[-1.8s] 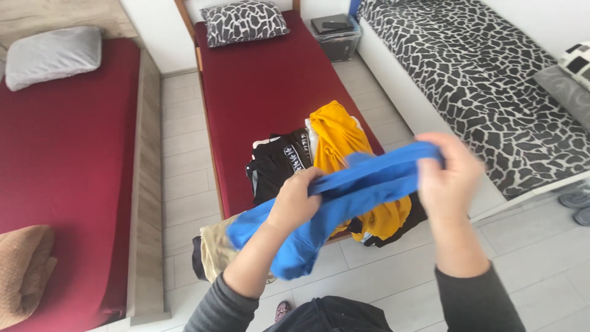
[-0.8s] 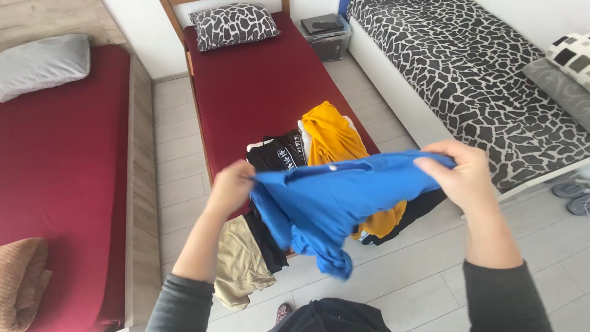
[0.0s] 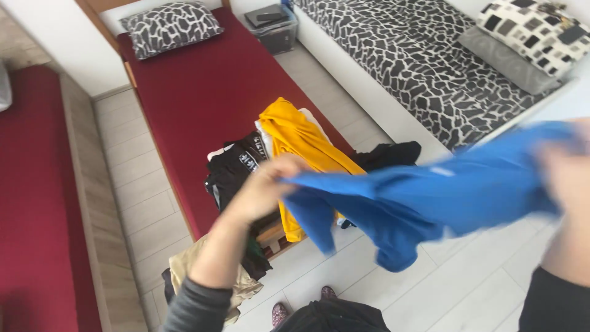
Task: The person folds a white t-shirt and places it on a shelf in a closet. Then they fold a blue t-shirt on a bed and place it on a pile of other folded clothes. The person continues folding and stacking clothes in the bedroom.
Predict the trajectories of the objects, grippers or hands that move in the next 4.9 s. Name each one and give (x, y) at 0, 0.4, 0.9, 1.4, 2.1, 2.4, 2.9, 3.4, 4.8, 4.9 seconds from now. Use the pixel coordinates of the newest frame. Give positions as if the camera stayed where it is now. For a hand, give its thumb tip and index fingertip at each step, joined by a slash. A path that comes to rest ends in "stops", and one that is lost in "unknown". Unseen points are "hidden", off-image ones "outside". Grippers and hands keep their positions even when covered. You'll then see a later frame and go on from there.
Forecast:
blue t-shirt: (424, 196) (364, 195) (264, 160) (276, 180) (272, 171) (268, 181) (276, 178) (222, 33) (273, 104) (280, 143)
left hand: (295, 187)/(300, 182) (253, 213)/(236, 202) (164, 136)/(152, 122) (245, 244)/(236, 248) (258, 233)/(257, 217) (204, 246)/(212, 226) (168, 259)/(170, 246) (14, 96)/outside (62, 211)/(85, 182) (97, 254)/(120, 226)
right hand: (533, 147)/(564, 127) (471, 124)/(471, 120) (343, 76)/(344, 51) (313, 235)/(311, 231) (272, 220)/(269, 215) (335, 194)/(325, 187) (402, 168)/(401, 158) outside (491, 98)/(477, 84) (497, 144)/(481, 134)

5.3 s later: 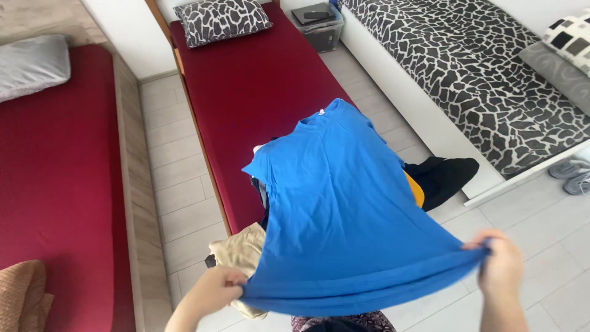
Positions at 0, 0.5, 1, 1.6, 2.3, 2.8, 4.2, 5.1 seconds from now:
blue t-shirt: (341, 217) (328, 185) (333, 172) (336, 182) (342, 174) (350, 189) (319, 177) (322, 190)
left hand: (234, 292)/(240, 295) (271, 199)/(261, 202) (260, 172)/(261, 181) (241, 180)/(257, 182) (248, 172)/(255, 175) (256, 198)/(259, 195) (267, 218)/(263, 221) (249, 258)/(228, 265)
right hand: (488, 243)/(477, 237) (399, 175)/(399, 182) (406, 140)/(415, 144) (424, 154)/(421, 163) (438, 136)/(442, 153) (446, 157)/(456, 166) (388, 192)/(395, 193) (411, 235)/(413, 237)

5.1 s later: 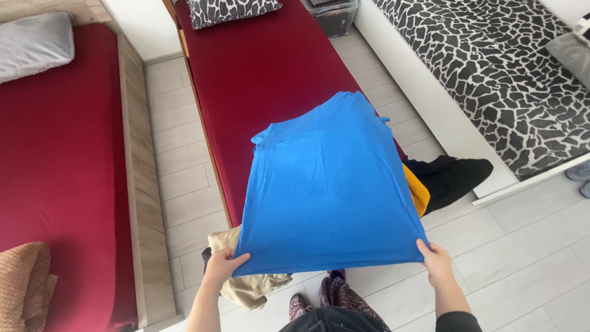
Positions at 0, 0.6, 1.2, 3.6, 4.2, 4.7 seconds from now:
blue t-shirt: (327, 189) (329, 194) (343, 183) outside (393, 163) (362, 159)
left hand: (248, 255)/(227, 262) (237, 261)/(230, 265) (354, 139)/(358, 129) outside (377, 246)/(385, 242) (337, 182)/(325, 183)
right hand: (418, 240)/(419, 241) (431, 242)/(433, 244) (353, 141)/(360, 126) outside (462, 191)/(452, 190) (394, 139)/(390, 133)

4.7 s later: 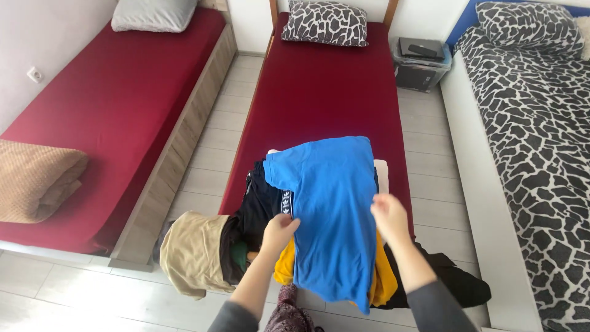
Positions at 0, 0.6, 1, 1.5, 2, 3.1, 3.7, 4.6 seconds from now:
blue t-shirt: (332, 212) (331, 192) (331, 197) (356, 203) (409, 4) (315, 193) (317, 194) (314, 212)
left hand: (299, 221)/(292, 217) (305, 188)/(294, 195) (304, 202)/(310, 204) (301, 190)/(306, 189) (300, 5)/outside (346, 247)/(331, 234) (327, 239)/(314, 233) (267, 291)/(267, 274)
right hand: (370, 208)/(371, 200) (354, 130)/(371, 133) (363, 150)/(362, 149) (465, 132)/(459, 121) unknown

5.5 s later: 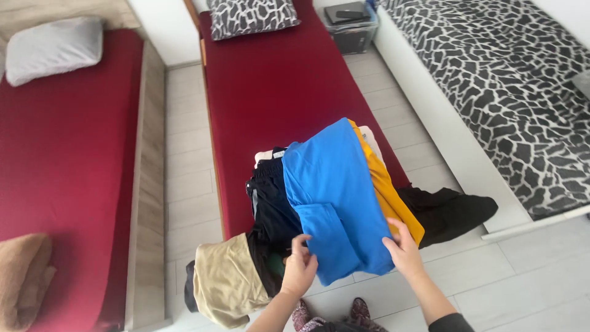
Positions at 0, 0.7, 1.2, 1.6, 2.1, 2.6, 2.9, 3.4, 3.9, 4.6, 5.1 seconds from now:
blue t-shirt: (336, 198) (331, 168) (323, 152) (316, 112) (337, 164) (337, 198) (334, 209) (322, 188) (319, 192) stops
left hand: (312, 257)/(310, 243) (299, 186)/(306, 187) (308, 200)/(295, 171) (279, 121)/(283, 109) (294, 211)/(304, 186) (299, 268)/(307, 254) (296, 271)/(301, 258) (286, 171)/(282, 167) (285, 206)/(281, 211) (284, 219)/(286, 231) (277, 183)/(278, 192)
right hand: (384, 237)/(385, 223) (371, 175)/(364, 172) (362, 176)/(353, 151) (366, 99)/(353, 90) (412, 181)/(391, 162) (405, 233)/(395, 225) (404, 245)/(390, 240) (347, 148)/(346, 148) (362, 179)/(364, 184) (367, 187)/(377, 204) (338, 150)/(353, 157)

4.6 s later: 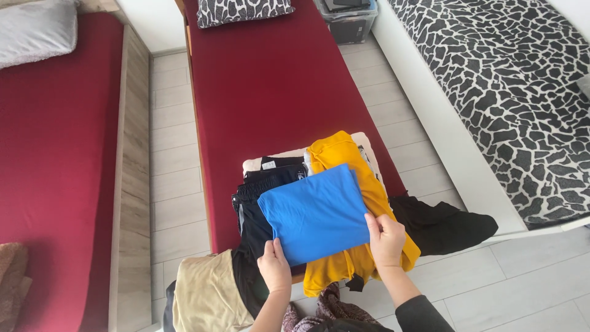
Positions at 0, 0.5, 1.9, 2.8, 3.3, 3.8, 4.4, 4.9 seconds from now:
left hand: (276, 242)/(278, 254) (268, 206)/(269, 213) (301, 230)/(278, 213) (279, 242)/(283, 263) (275, 236)/(284, 241) (274, 236)/(277, 247) (322, 218)/(305, 195) (289, 207)/(265, 192)
right hand: (367, 214)/(377, 233) (336, 172)/(353, 180) (330, 183)/(339, 161) (346, 157)/(349, 168) (357, 209)/(358, 224) (369, 207)/(368, 217) (309, 217)/(314, 186) (345, 185)/(359, 164)

